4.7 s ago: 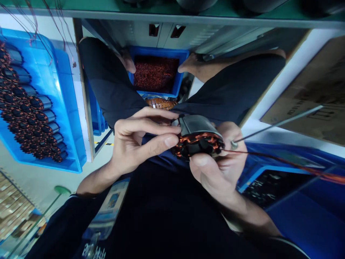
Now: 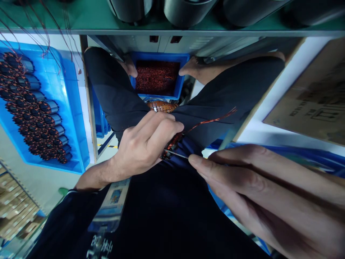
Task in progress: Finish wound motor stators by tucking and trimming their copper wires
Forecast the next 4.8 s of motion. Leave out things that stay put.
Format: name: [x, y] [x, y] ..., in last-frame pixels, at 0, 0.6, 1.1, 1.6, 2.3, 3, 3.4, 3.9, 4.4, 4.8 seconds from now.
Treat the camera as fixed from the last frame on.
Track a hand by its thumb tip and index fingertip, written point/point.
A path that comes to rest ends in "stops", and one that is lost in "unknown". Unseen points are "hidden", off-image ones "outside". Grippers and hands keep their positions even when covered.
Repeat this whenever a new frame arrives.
copper-wound motor stator with lead wires: [172, 144] [170, 141] [169, 141] [164, 132] [196, 124] [198, 120] [196, 123] [177, 127] [166, 131] [167, 136]
thin metal pick tool with handle: hidden [192, 156] [191, 154] [230, 135] [267, 146] [263, 152] [249, 161] [209, 133] [199, 154] [195, 147]
left hand: [174, 134]/[180, 132] [172, 132]/[178, 130] [174, 135]/[175, 130] [188, 140]/[166, 111] [192, 136]/[187, 122] [176, 123]/[175, 120] [181, 114]/[175, 119] [203, 139]/[199, 110] [180, 127]/[190, 105] [185, 129]/[191, 123]

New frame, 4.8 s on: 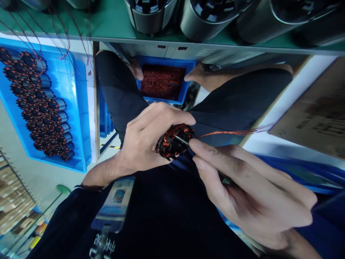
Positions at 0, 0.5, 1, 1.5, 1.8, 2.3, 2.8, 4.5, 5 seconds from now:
copper-wound motor stator with lead wires: [175, 141] [178, 142] [178, 147] [179, 145] [178, 143] [177, 144] [176, 147] [182, 161] [180, 161]
left hand: [194, 136]/[201, 130] [196, 143]/[186, 130] [180, 133]/[188, 137] [186, 133]/[186, 133] [185, 131]/[187, 133] [184, 131]/[186, 133] [182, 130]/[184, 135] [202, 169]/[186, 161] [193, 157]/[185, 158]
right hand: [201, 151]/[198, 136] [214, 165]/[201, 146] [218, 173]/[198, 154] [224, 171]/[203, 151] [226, 169]/[203, 148] [222, 169]/[201, 148] [223, 171]/[203, 147] unknown

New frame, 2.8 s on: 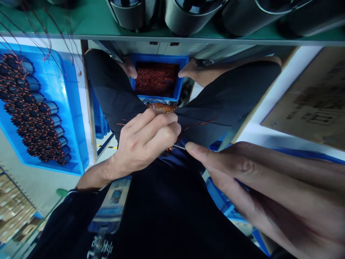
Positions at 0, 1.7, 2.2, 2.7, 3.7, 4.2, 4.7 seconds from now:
copper-wound motor stator with lead wires: [169, 145] [175, 160] [174, 160] [169, 141] [195, 137] [206, 132] [203, 127]
thin metal pick tool with handle: [192, 151] hidden hidden [251, 166] [256, 151] [262, 158] [254, 153]
left hand: [173, 129]/[176, 133] [194, 166]/[179, 160] [186, 154]/[178, 156] [196, 157]/[169, 143] [199, 192]/[177, 125] [205, 157]/[197, 134] [162, 141]/[190, 135]

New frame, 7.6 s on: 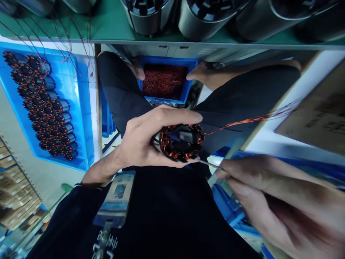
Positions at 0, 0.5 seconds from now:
copper-wound motor stator with lead wires: [180, 140] [176, 148]
thin metal pick tool with handle: [223, 170] [203, 157]
left hand: [201, 170]/[207, 120] [201, 166]/[204, 138]
right hand: [227, 178]/[222, 163] [214, 169]/[203, 152]

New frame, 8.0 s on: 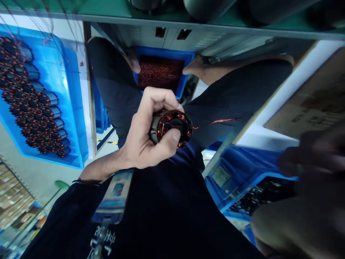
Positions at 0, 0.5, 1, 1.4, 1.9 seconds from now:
copper-wound motor stator with lead wires: [171, 129] [199, 136] [211, 125] [209, 128] [206, 137]
thin metal pick tool with handle: hidden [271, 143] [315, 159] [291, 164] [273, 161]
left hand: [181, 135]/[176, 112] [211, 153]/[188, 112] [186, 143]/[187, 124] [200, 142]/[195, 124] [200, 136]/[181, 137]

